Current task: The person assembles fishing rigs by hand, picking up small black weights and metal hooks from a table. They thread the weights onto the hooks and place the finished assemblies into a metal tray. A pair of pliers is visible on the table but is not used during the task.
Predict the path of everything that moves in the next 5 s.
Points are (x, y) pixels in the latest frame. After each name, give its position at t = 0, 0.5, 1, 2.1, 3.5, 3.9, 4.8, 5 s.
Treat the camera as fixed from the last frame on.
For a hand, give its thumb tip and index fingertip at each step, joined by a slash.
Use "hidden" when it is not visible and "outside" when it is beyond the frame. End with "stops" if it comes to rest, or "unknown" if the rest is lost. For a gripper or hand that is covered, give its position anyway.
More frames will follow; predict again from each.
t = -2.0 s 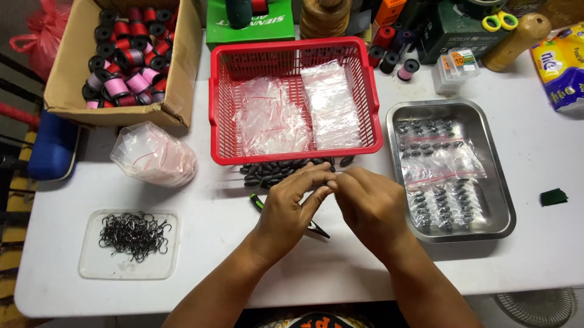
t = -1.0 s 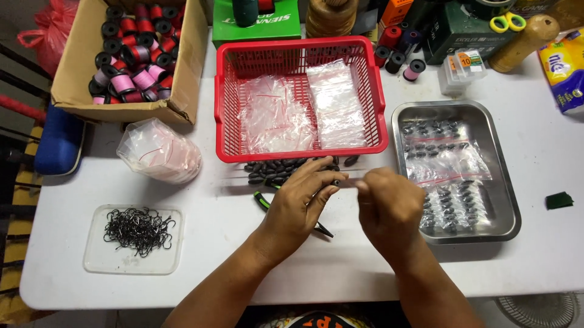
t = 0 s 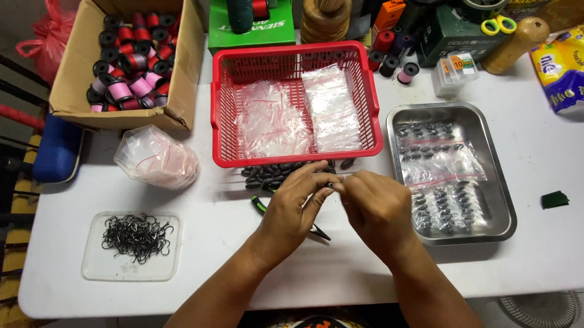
small black oval fishing weight: (330, 186) (328, 185) (328, 186) (328, 186) (328, 178) (321, 171) stops
thin bent metal wire: hidden hidden (338, 179) hidden (388, 170) (370, 181) (341, 170) (339, 173)
left hand: (332, 186)/(340, 181) (335, 187)/(340, 177) (335, 186)/(336, 178) (335, 187)/(335, 180) (326, 180)/(331, 170) (323, 177)/(327, 165) (318, 175)/(318, 161) (321, 177)/(322, 163)
right hand: (333, 182)/(343, 190) (330, 184)/(340, 191) (332, 182)/(341, 188) (339, 184)/(345, 189) (397, 188)/(394, 188) (372, 191)/(372, 182) (350, 172)/(346, 169) (347, 180)/(343, 174)

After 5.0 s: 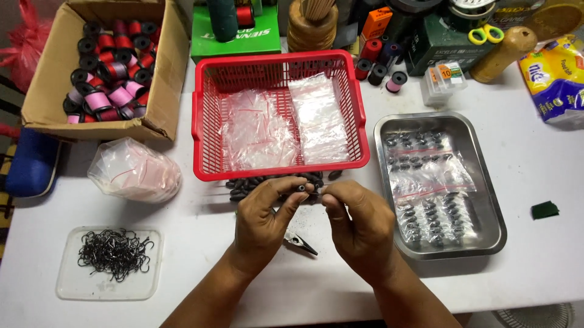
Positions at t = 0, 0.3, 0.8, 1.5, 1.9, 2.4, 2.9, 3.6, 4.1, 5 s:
small black oval fishing weight: (301, 188) (302, 192) (301, 197) hidden hidden hidden (308, 203) hidden hidden (306, 202)
left hand: (303, 195)/(304, 181) (305, 199)/(304, 184) (305, 203)/(304, 189) (303, 203)/(306, 193) (305, 206)/(309, 195) (307, 202)/(315, 194) (305, 210)/(317, 199) (304, 206)/(313, 198) (309, 206)/(316, 198) (309, 208)/(320, 195)
right hand: (328, 201)/(325, 194) (327, 202)/(323, 197) (327, 206)/(326, 198) (306, 198)/(311, 204) (313, 201)/(316, 205) (307, 199)/(309, 196) (325, 203)/(334, 201) (310, 198)/(317, 204) (309, 199)/(312, 197) (311, 199)/(316, 197)

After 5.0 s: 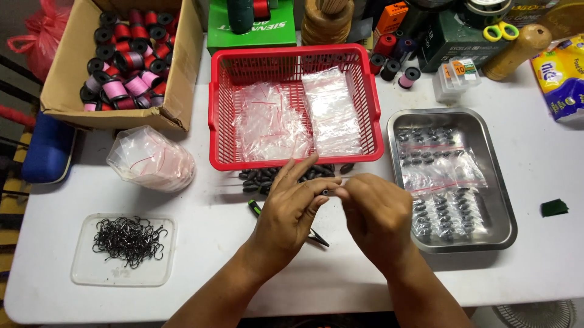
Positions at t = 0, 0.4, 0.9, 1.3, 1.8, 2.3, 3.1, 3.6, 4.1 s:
left hand: (329, 198)/(339, 186) (328, 197)/(333, 186) (330, 199)/(325, 191) (334, 199)/(328, 192) (333, 200)/(331, 192) (327, 195)/(333, 189) (328, 195)/(327, 184) (330, 194)/(333, 190) (330, 198)/(335, 190)
right hand: (332, 188)/(336, 188) (319, 190)/(331, 195) (345, 194)/(347, 194) (326, 195)/(332, 194) (338, 198)/(344, 195) (323, 186)/(328, 187) (326, 188)/(331, 191) (327, 190)/(330, 189) (334, 193)/(340, 190)

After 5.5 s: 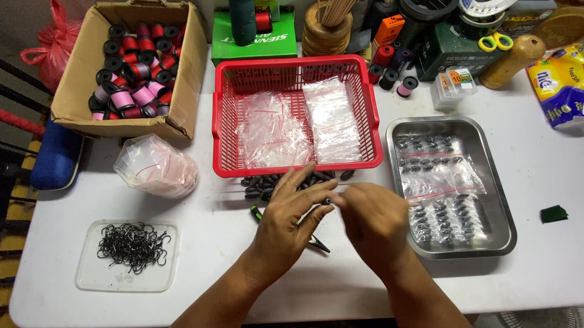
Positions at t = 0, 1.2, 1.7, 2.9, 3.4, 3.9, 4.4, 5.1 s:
small black oval fishing weight: (327, 201) (328, 198) (321, 188) hidden (322, 188) (320, 188) stops
thin bent metal wire: hidden hidden (400, 169) (359, 179) (361, 179) (355, 176) (345, 189) (340, 190)
left hand: (328, 208)/(340, 198) (328, 204)/(339, 185) (323, 191)/(324, 177) (320, 186)/(325, 177) (328, 194)/(327, 180) (323, 188)/(323, 179) (324, 191)/(323, 180) (327, 193)/(316, 186)
right hand: (337, 199)/(341, 201) (339, 201)/(340, 203) (446, 170)/(421, 175) (373, 175)/(364, 183) (371, 177)/(364, 178) (363, 178)/(356, 173) (354, 194)/(347, 185) (348, 197)/(340, 189)

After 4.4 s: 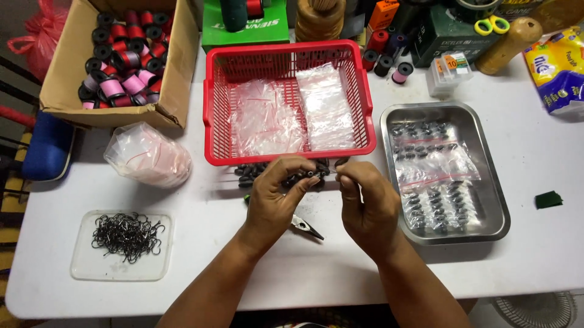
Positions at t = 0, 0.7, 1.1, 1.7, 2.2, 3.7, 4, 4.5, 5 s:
small black oval fishing weight: (309, 174) (308, 176) (308, 176) (310, 178) (314, 177) (314, 183) stops
thin bent metal wire: (335, 174) (330, 175) (326, 177) (324, 180) (324, 177) hidden hidden hidden hidden
left hand: (315, 176)/(314, 165) (318, 180)/(307, 172) (318, 181)/(306, 171) (320, 183)/(309, 174) (323, 184)/(317, 172) (322, 185)/(322, 176) (321, 184)/(324, 176) stops
right hand: (344, 178)/(337, 170) (338, 181)/(330, 173) (334, 182)/(327, 176) (330, 182)/(323, 177) (328, 178)/(326, 178) (317, 180)/(322, 181) (328, 182)/(332, 181) (323, 178)/(327, 184) (325, 180)/(327, 185)

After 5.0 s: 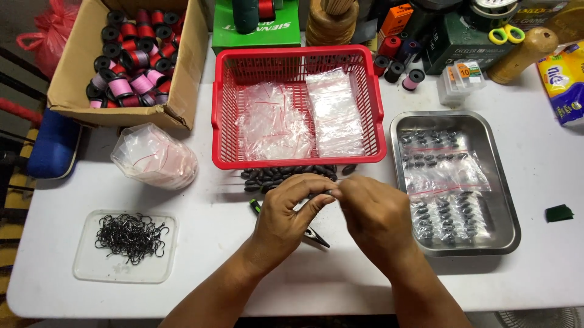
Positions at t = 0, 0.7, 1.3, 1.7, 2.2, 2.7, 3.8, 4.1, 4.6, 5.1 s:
thin bent metal wire: hidden (342, 205) (343, 200) (344, 198) (345, 194) hidden hidden hidden (349, 195) hidden
left hand: (331, 193)/(339, 186) (336, 195)/(342, 184) (334, 198)/(335, 186) (335, 195)/(339, 187) (334, 200)/(338, 189) (332, 199)/(337, 192) (333, 199)/(345, 198) (334, 200)/(342, 196) (331, 200)/(343, 196) (339, 207)/(345, 195)
right hand: (337, 190)/(338, 194) (334, 188)/(340, 195) (342, 182)/(340, 187) (331, 190)/(335, 191) (352, 199)/(352, 196) (346, 195)/(345, 192) (348, 197)/(350, 195) (342, 197)/(348, 197) (360, 196)/(360, 194) (346, 195)/(348, 195)

